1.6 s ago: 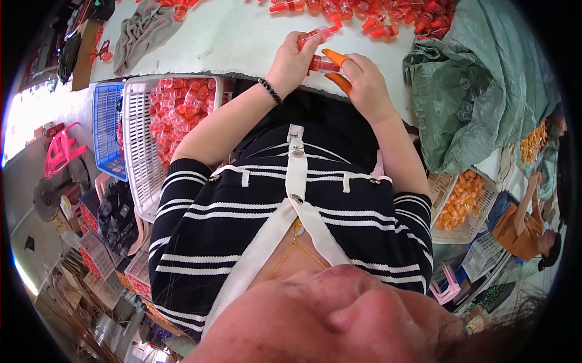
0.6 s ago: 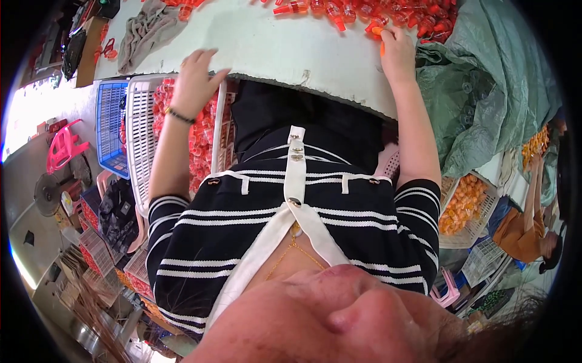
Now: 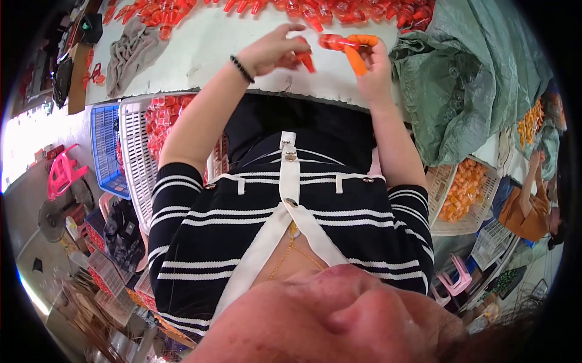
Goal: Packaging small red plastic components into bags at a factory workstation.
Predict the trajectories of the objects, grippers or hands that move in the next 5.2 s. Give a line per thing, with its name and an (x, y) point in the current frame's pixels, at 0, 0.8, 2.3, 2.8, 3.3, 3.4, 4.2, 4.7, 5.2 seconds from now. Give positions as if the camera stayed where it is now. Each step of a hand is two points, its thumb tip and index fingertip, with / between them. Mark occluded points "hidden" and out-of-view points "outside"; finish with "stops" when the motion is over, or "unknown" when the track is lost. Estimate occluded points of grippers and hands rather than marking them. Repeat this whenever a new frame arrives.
small red bottle: (335, 42) (306, 80) (302, 81) (310, 74) (308, 80) (302, 82) hidden hidden hidden
small red bottle: (304, 59) (313, 68) (307, 60) (312, 56) (305, 57) (296, 61) hidden hidden hidden
small red bottle: hidden hidden hidden hidden hidden hidden hidden (316, 41) (299, 56)
small red bottle: hidden hidden hidden hidden hidden hidden (348, 20) (338, 59) (294, 73)
clear plastic cap: hidden hidden (452, 94) (325, 73) hidden hidden hidden hidden hidden
left hand: (302, 43)/(303, 34) (297, 58)/(308, 62) (290, 54)/(298, 57) (300, 49)/(303, 55) (304, 65)/(293, 51) (296, 68)/(285, 54) (262, 40)/(268, 24) (307, 44)/(310, 35) (289, 56)/(297, 61)
right hand: (348, 49)/(353, 43) (446, 109)/(456, 108) (450, 90)/(461, 91) (328, 80)/(329, 62) (314, 76)/(306, 71) (307, 79)/(298, 74) (353, 23)/(351, 14) (348, 53)/(347, 49) (415, 51)/(419, 43)

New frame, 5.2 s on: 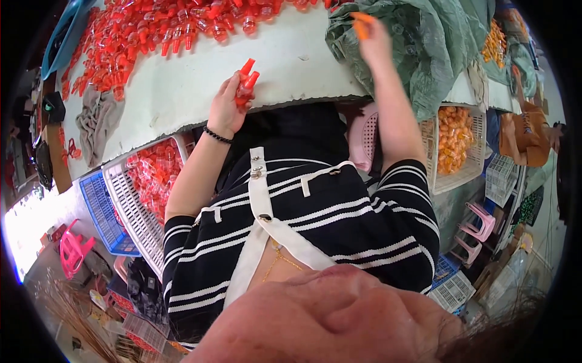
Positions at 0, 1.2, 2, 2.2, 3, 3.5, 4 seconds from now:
small red bottle: (245, 72) (267, 79) (268, 83) (269, 87) (261, 73) (259, 63) (226, 93)
small red bottle: (246, 89) (259, 101) (274, 107) (271, 104) (259, 94) (265, 87) (240, 108)
clear plastic cap: hidden hidden (283, 78) (283, 83) (269, 67) (266, 57) (236, 82)
clear plastic cap: hidden hidden hidden hidden (341, 41) (275, 85) (247, 108)
left hand: (235, 75)/(245, 77) (252, 80)/(263, 81) (271, 87)/(271, 84) (273, 92)/(266, 77) (243, 70)/(262, 79) (252, 67)/(255, 69) (228, 106)/(216, 92)
right hand: (354, 25)/(355, 15) (379, 67)/(386, 57) (284, 86)/(277, 69) (283, 83)/(275, 73) (336, 51)/(338, 29) (263, 92)/(264, 80) (253, 93)/(248, 98)

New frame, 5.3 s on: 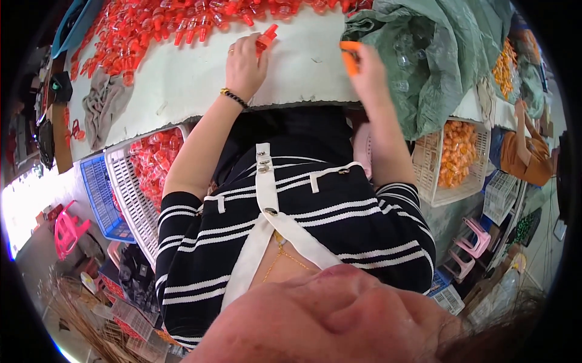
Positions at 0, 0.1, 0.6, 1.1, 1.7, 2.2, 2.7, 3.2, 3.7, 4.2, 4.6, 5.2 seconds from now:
small red bottle: (265, 40) (271, 39) (271, 45) (280, 72) (298, 96) (279, 86) (283, 85) (278, 92) (183, 143) hidden hidden hidden
small red bottle: hidden hidden (257, 33) (277, 52) (305, 75) (279, 59) (291, 65) (283, 76) (184, 126) hidden hidden hidden
small red bottle: hidden hidden hidden hidden hidden hidden hidden hidden hidden hidden (209, 38) (214, 75)
small red bottle: hidden hidden hidden hidden hidden hidden hidden hidden hidden hidden (285, 25) (295, 46)
clear plastic cap: hidden hidden (364, 56) (294, 70) (290, 79) (287, 86) (293, 84) hidden hidden hidden hidden hidden
clear plastic cap: hidden hidden hidden hidden hidden hidden (322, 51) (296, 71) (195, 123) hidden hidden hidden
left hand: (263, 51)/(256, 34) (269, 51)/(269, 35) (262, 35)/(256, 28) (267, 54)/(272, 52) (291, 89)/(294, 66) (266, 60)/(274, 58) (275, 61)/(288, 67) (284, 83)/(277, 69) (185, 136)/(178, 121) (180, 55)/(172, 38) (214, 43)/(203, 27) (209, 77)/(205, 59)
right hand: (346, 59)/(345, 46) (387, 71)/(381, 58) (352, 63)/(360, 48) (288, 80)/(287, 61) (298, 82)/(291, 95) (398, 53)/(408, 47) (316, 60)/(319, 38) (300, 69)/(293, 64) (300, 64)/(292, 59) (284, 13)/outside (281, 26)/(284, 4) (307, 43)/(302, 30)

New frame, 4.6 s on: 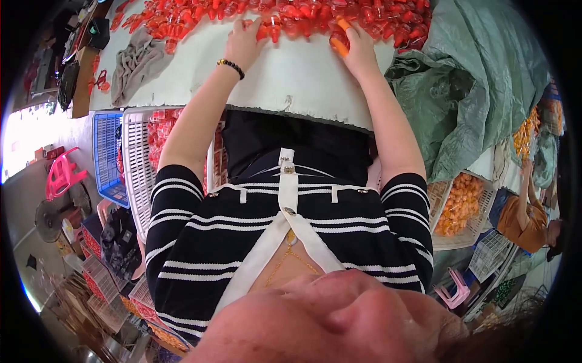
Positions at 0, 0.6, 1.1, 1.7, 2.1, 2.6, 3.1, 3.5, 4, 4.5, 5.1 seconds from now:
small red bottle: (262, 32) (258, 69) (302, 71) (285, 82) (288, 90) (294, 89) (323, 87) (313, 101) (325, 95) (307, 85) (301, 78)
small red bottle: (337, 42) (342, 65) (308, 87) (275, 101) (272, 111) (280, 105) (303, 106) (299, 116) (319, 123) (294, 107) (295, 98)
clear plastic cap: hidden hidden hidden hidden hidden (437, 94) (342, 81) (329, 98) (339, 92) (315, 80) (308, 72)
left hand: (265, 38)/(259, 19) (253, 70)/(254, 51) (294, 70)/(305, 74) (272, 77)/(288, 85) (278, 88)/(288, 93) (283, 84)/(292, 89) (312, 83)/(323, 89) (309, 94)/(317, 105) (327, 101)/(325, 95) (290, 85)/(301, 92) (290, 76)/(299, 82)
right hand: (333, 42)/(343, 22) (353, 66)/(353, 52) (315, 97)/(313, 83) (461, 87)/(473, 92) (464, 99)/(474, 102) (429, 91)/(438, 83) (344, 92)/(346, 71) (327, 104)/(323, 86) (338, 95)/(334, 82) (344, 93)/(346, 73) (418, 102)/(428, 94)

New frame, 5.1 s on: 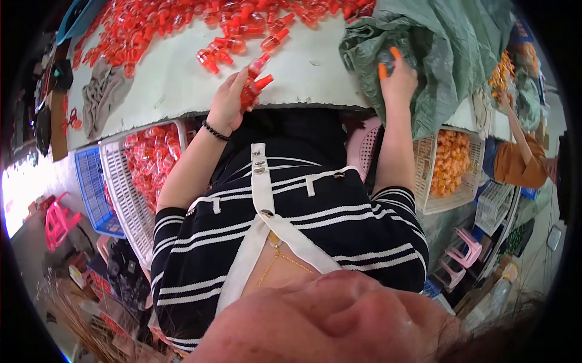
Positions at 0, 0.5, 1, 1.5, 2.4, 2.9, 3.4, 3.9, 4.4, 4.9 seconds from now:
small red bottle: (254, 90) (255, 89) (270, 94) (266, 99) hidden hidden hidden hidden hidden hidden
clear plastic cap: (261, 62) (261, 58) (274, 61) (254, 61) hidden hidden hidden hidden hidden hidden
clear plastic cap: (389, 64) (273, 80) hidden hidden hidden hidden hidden hidden hidden hidden
left hand: (243, 70)/(255, 74) (247, 65)/(257, 68) (260, 81)/(247, 67) (252, 82)/(243, 72) (154, 155)/(142, 156) (190, 164)/(176, 160) (199, 161)/(192, 162) stops
right hand: (380, 67)/(389, 57) (278, 89)/(272, 69) (272, 85)/(268, 98) (269, 83)/(261, 85) (252, 87)/(243, 86) (255, 82)/(245, 80) (244, 89)/(235, 87) outside unknown

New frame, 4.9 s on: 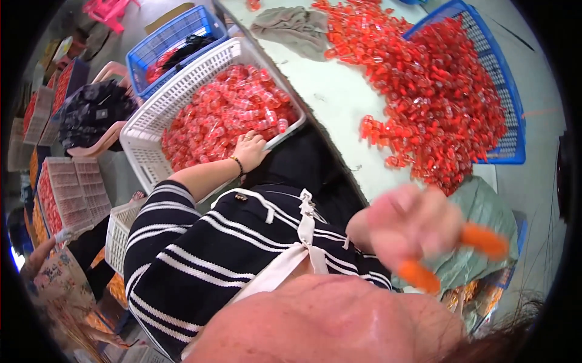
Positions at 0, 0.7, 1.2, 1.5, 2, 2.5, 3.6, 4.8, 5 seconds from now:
empty white plastic crate: (125, 231) (125, 231) (125, 231) (125, 231) (125, 231) (125, 231) (125, 231) (152, 269) (152, 261)
right hand: (437, 301)/(455, 263) (331, 137)/(334, 124) stops

